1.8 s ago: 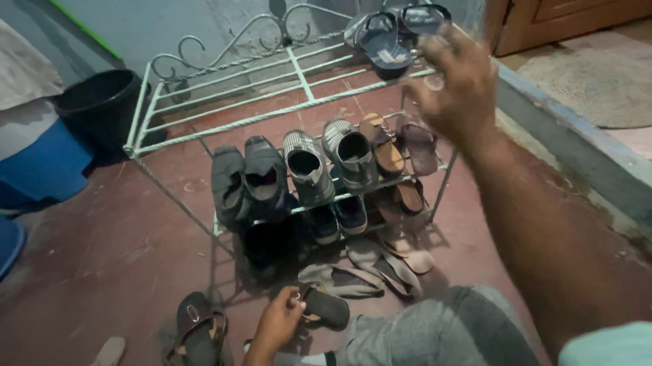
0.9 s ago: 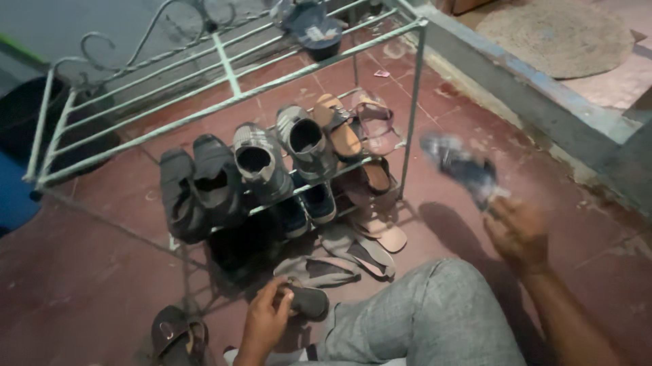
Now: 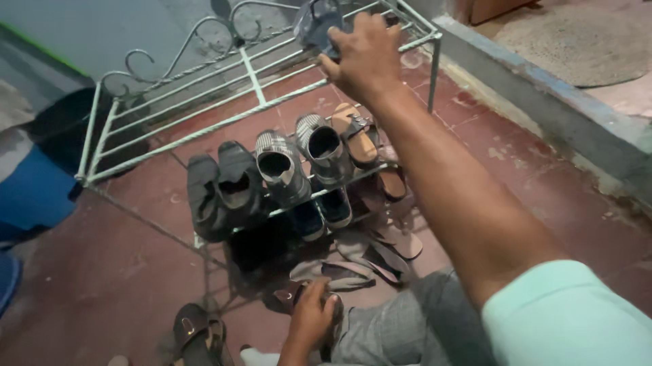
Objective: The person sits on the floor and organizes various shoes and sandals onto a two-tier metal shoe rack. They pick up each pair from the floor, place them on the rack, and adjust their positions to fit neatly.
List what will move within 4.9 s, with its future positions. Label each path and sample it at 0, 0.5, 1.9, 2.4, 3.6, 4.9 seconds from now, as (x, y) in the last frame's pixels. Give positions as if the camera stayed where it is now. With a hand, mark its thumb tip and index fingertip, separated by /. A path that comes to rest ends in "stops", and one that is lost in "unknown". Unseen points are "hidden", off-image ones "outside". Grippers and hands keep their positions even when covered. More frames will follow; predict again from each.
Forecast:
navy patterned flip-flop: (322, 26) (445, 212) (442, 249) stops
light grey slip-on shoe: (372, 254) (372, 254) (360, 279) (328, 289) (317, 288) (106, 133)
black sandal with maroon strap: (285, 298) (290, 318) stops
left hand: (333, 297)/(325, 279) (369, 300)/(358, 275) (328, 284)/(361, 273) (309, 290)/(336, 285) (308, 287)/(322, 279) (279, 271)/(263, 259)
right hand: (315, 59)/(329, 27) (472, 256)/(466, 230) (377, 346)/(369, 341) (342, 304)/(332, 280) (353, 330)/(340, 291) (101, 184)/(93, 165)

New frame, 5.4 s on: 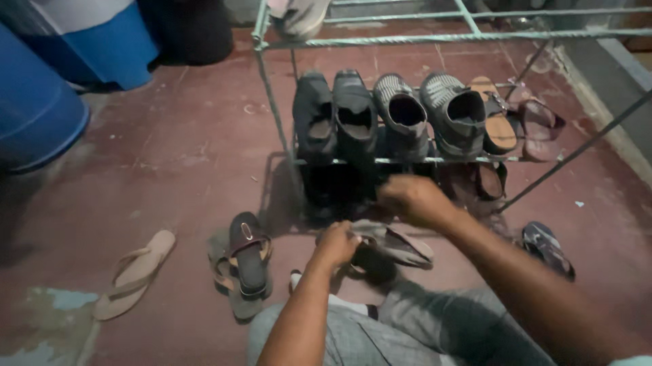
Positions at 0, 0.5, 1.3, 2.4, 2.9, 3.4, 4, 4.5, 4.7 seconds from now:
light grey slip-on shoe: (391, 244) (392, 236) (401, 225) (404, 231) (388, 219) (443, 116) outside outside outside
black sandal with maroon strap: (373, 264) (390, 258) hidden hidden hidden (382, 261) stops
left hand: (359, 238)/(351, 223) (368, 258)/(364, 239) (359, 221)/(377, 226) (359, 234)/(370, 239) (334, 212)/(371, 208) (366, 146)/(420, 133) (393, 240)/(387, 223) (398, 243)/(393, 224) (387, 244)/(384, 231)
right hand: (392, 204)/(383, 201) (408, 264)/(407, 258) (392, 269)/(396, 260) (419, 255)/(398, 231) (396, 300)/(400, 266) (430, 228)/(433, 218) (368, 12)/(380, 1) (359, 45)/outside (361, 47)/outside

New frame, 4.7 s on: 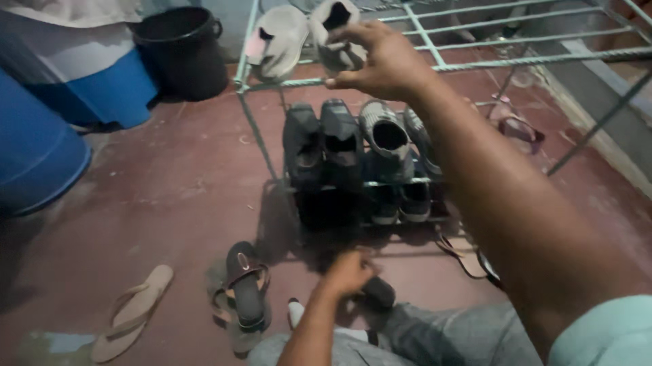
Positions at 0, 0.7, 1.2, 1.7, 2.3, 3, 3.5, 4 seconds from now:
tan wedge sandal with dark strap: (483, 194) (483, 194) (488, 195) (495, 196) (443, 276) (429, 130) (396, 34) (389, 57)
black sandal with maroon strap: (372, 290) (363, 281) (363, 280) (370, 284) (371, 283) stops
left hand: (376, 271)/(373, 258) (368, 284)/(368, 277) (371, 292)/(366, 288) (379, 283)/(375, 278) (415, 257)/(460, 249) (430, 202)/(453, 178) (346, 252)/(331, 234) (354, 282)/(337, 261)
right hand: (329, 89)/(336, 35) (433, 282)/(434, 277) (464, 213)/(474, 192) (481, 204)/(489, 191) (472, 344)/(479, 297) (476, 217)/(500, 162) (403, 75)/(428, 39) unknown

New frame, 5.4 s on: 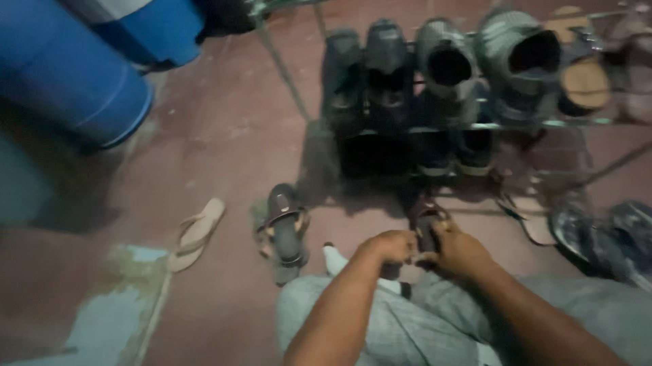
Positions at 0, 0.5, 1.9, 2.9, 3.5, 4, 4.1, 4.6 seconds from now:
tan wedge sandal with dark strap: (578, 59) (578, 59) (578, 59) (578, 59) (578, 59) (571, 45) (579, 43) (603, 77)
black sandal with maroon strap: (428, 229) (430, 221) (433, 215) stops
black sandal with maroon strap: (286, 224) (286, 224) (286, 224) (397, 206) (410, 234) (412, 233) (412, 233) (422, 251)
left hand: (408, 254)/(412, 253) (339, 219)/(322, 201) (289, 224)/(271, 213) (392, 209)/(384, 216) (404, 229)/(395, 221) (408, 232)/(399, 222) (408, 231)/(399, 220) (450, 205)/(446, 177)
right hand: (421, 258)/(434, 223) (431, 245)/(442, 220) (399, 234)/(399, 214) (423, 240)/(429, 228) (566, 114)/(610, 82) (547, 97)/(569, 81) (561, 85)/(582, 70) (602, 153)/(629, 135)

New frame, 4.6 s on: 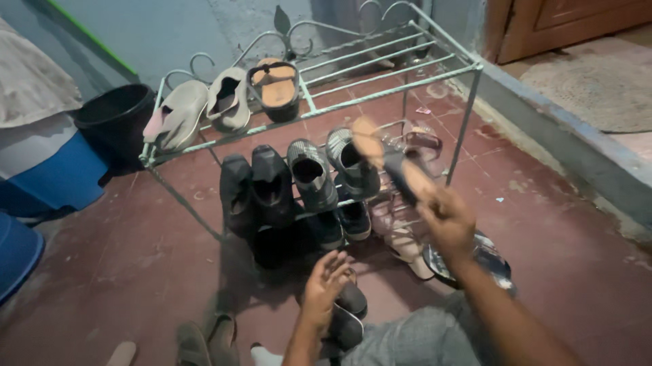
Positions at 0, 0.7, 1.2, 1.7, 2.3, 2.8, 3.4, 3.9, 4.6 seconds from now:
tan wedge sandal with dark strap: (275, 87) (275, 87) (275, 87) (275, 87) (314, 65) stops
tan wedge sandal with dark strap: (395, 166) (322, 285) (312, 291) (309, 307) (312, 301) (300, 274) (267, 127) (258, 81) (278, 73)
left hand: (344, 276)/(338, 253) (305, 314)/(340, 293) (320, 313)/(334, 281) (296, 320)/(333, 292) (301, 314)/(330, 291) (281, 280)/(330, 253) (230, 126)/(289, 93) (251, 155)/(224, 140) (233, 138)/(213, 119)
right hand: (421, 209)/(428, 194) (353, 312)/(347, 285) (349, 339)/(337, 312) (302, 147)/(304, 97) (311, 106)/(323, 80) (357, 329)/(336, 279) (308, 205)/(295, 171) (268, 130)/(262, 108) (312, 114)/(317, 87)

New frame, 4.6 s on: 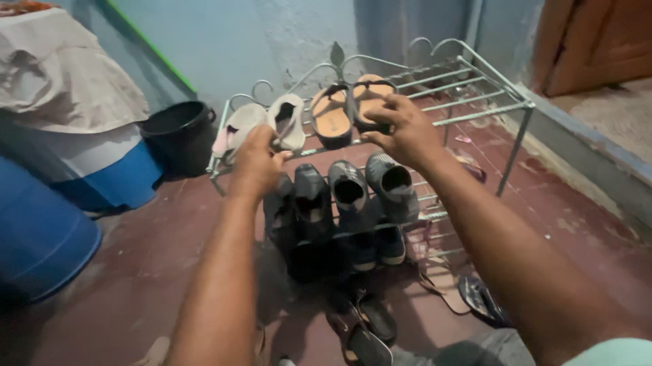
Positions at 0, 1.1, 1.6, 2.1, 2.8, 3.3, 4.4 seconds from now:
black sandal with maroon strap: (356, 333) (358, 332) (350, 312) (390, 288) (485, 84) (432, 87) (428, 94)
left hand: (289, 157)/(275, 139) (362, 360)/(359, 338) (345, 321)/(337, 316) (397, 309)/(376, 274) (439, 228)/(412, 188) (342, 306)/(327, 280) (374, 311)/(369, 295)
right hand: (364, 140)/(370, 116) outside/(381, 341) outside/(371, 310) (416, 342)/(421, 285) (477, 151)/(516, 100) (415, 123)/(456, 68) (395, 348)/(389, 309)

